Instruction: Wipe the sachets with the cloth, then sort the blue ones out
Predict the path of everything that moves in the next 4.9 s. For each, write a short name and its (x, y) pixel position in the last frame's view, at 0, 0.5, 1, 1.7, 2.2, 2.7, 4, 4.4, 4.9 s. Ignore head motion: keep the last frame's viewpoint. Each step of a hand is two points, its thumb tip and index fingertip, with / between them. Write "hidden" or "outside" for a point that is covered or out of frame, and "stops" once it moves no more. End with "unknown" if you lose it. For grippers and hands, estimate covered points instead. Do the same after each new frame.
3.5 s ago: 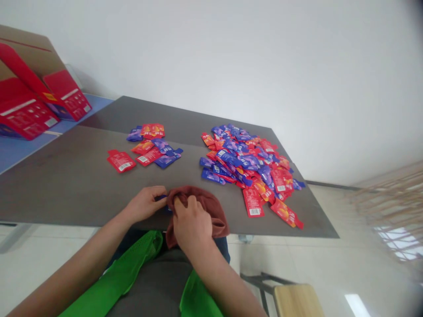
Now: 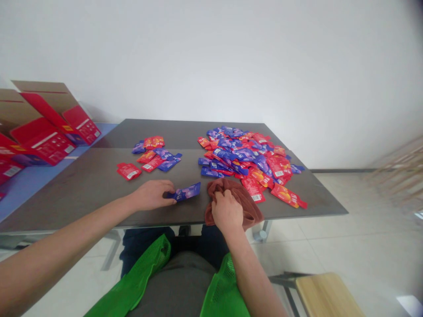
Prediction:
brown cloth: (239, 200) (239, 199) (223, 196) (203, 190) (200, 203) (211, 208) (209, 204) (206, 203) (210, 203)
blue sachet: (185, 192) (179, 174) (184, 175) (176, 179) (174, 182) (176, 180) (177, 176) (176, 174) (179, 172)
left hand: (176, 201)/(175, 197) (175, 182)/(168, 189) (178, 181)/(172, 188) (172, 181)/(171, 187) (172, 187)/(170, 193) (167, 197)/(170, 201) (169, 195)/(171, 200) stops
right hand: (215, 200)/(217, 199) (215, 201)/(217, 199) (198, 198)/(199, 193) (190, 169)/(193, 162) (195, 188)/(200, 182) (200, 183)/(202, 186) (198, 178)/(198, 181) (192, 180)/(193, 182) (198, 179)/(198, 181)

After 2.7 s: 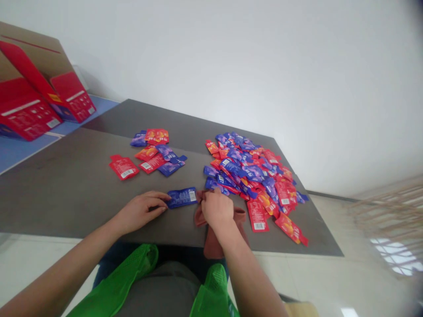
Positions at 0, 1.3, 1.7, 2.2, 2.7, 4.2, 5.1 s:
brown cloth: (211, 229) (210, 222) (207, 221) (212, 222) (209, 222) (221, 215) (212, 216)
blue sachet: (182, 197) (187, 195) (188, 194) (192, 194) (190, 195) (216, 181) (216, 181)
left hand: (166, 208)/(168, 212) (169, 207)/(169, 212) (169, 207)/(168, 212) (170, 206)/(170, 211) (169, 206)/(169, 211) (170, 206)/(169, 211) (105, 191)/(109, 188)
right hand: (205, 198)/(205, 200) (202, 191)/(201, 193) (196, 192)/(196, 193) (203, 191)/(202, 193) (199, 192)/(198, 193) (197, 198)/(198, 196) (187, 215)/(183, 208)

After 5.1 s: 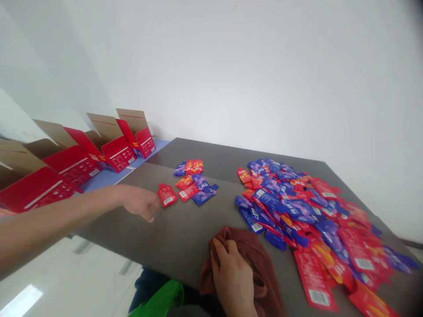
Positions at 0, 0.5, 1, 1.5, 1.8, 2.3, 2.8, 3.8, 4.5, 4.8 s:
brown cloth: (246, 260) (245, 255) (245, 261) (239, 256) (222, 257) (218, 255) (224, 248) (231, 240) (247, 252) (247, 255)
red sachet: (167, 195) (167, 195) (172, 202) (195, 219) (195, 221) (190, 221) (191, 221) (203, 213) (202, 236) (200, 237)
left hand: (152, 216)/(155, 213) (165, 188)/(158, 186) (167, 194)/(157, 194) (188, 224)/(177, 228) (189, 228)/(179, 231) (189, 227)/(180, 232) (189, 228)/(180, 233) (191, 228)/(180, 233) (190, 231)/(178, 233) (189, 232)/(181, 234)
right hand: (218, 252)/(214, 242) (217, 256)/(210, 244) (216, 254)/(212, 243) (203, 230)/(203, 220) (208, 211)/(212, 211) (203, 214)/(204, 211) (202, 213)/(203, 213) (215, 210)/(216, 210) (213, 244)/(220, 232) (205, 253)/(217, 237)

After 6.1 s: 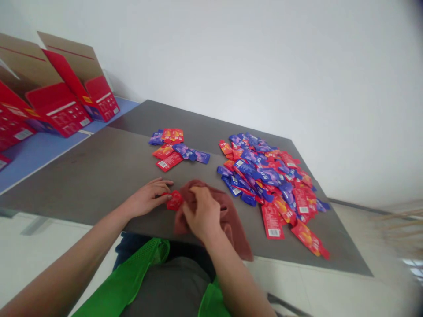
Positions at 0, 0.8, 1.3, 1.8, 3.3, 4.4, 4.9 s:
red sachet: (174, 202) (178, 201) (183, 200) (186, 199) (167, 191) (172, 198) (182, 201)
left hand: (173, 198)/(173, 202) (175, 200)/(171, 206) (175, 200)/(171, 206) (175, 200)/(170, 206) (162, 185)/(160, 193) (178, 202)/(179, 203) (177, 202)/(178, 205)
right hand: (184, 204)/(185, 194) (201, 208)/(202, 203) (205, 196)/(203, 195) (207, 193)/(207, 192) (186, 193)/(185, 193) (191, 198)/(190, 197) (197, 196)/(196, 189)

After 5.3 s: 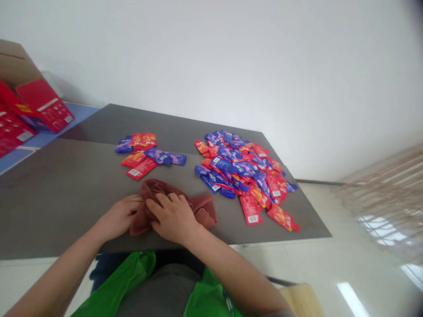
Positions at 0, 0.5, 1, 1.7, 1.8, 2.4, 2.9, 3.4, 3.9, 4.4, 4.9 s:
brown cloth: (173, 201) (193, 207) (193, 198) (191, 205) (191, 206) (208, 202) (196, 207) (203, 211) (209, 212) (210, 214) (224, 201)
red sachet: (168, 211) (177, 215) (177, 215) (154, 226) (154, 227) (175, 218) (162, 227) (169, 224) (175, 220) (186, 211) (203, 177)
left hand: (152, 216)/(153, 217) (154, 212)/(150, 219) (156, 211)/(150, 218) (156, 219)/(152, 222) (158, 219)/(150, 223) (159, 223)/(155, 224) (157, 222)/(156, 223) (166, 223)/(158, 224) (172, 220)/(162, 224) stops
right hand: (151, 219)/(151, 203) (185, 202)/(178, 193) (172, 202)/(173, 199) (164, 208)/(164, 206) (166, 203)/(166, 201) (190, 194)/(189, 193) (170, 215)/(173, 208) (180, 207)/(182, 201) (189, 208)/(198, 199) (208, 204)/(207, 196) (237, 181)/(240, 182)

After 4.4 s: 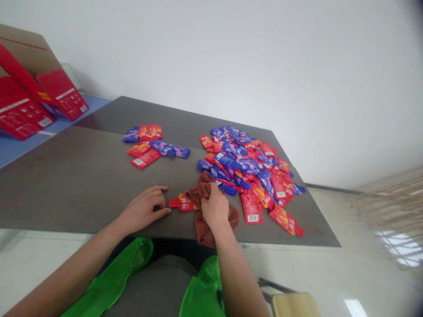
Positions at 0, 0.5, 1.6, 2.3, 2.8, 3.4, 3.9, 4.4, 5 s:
brown cloth: (208, 209) (222, 196) (199, 224) (199, 222) (199, 222) (199, 222) (179, 210) (197, 218) (197, 215)
red sachet: (184, 203) (204, 171) (190, 175) stops
red sachet: (139, 150) (139, 150) (139, 150) (139, 150) (146, 157) hidden hidden (159, 202) (157, 212)
right hand: (206, 198)/(206, 191) (237, 177)/(241, 178) (182, 222)/(181, 219) (182, 223)/(180, 216) (182, 224)/(179, 215) (181, 221)/(181, 215) (158, 208)/(164, 196) (179, 195)/(186, 190) (164, 202)/(169, 200)

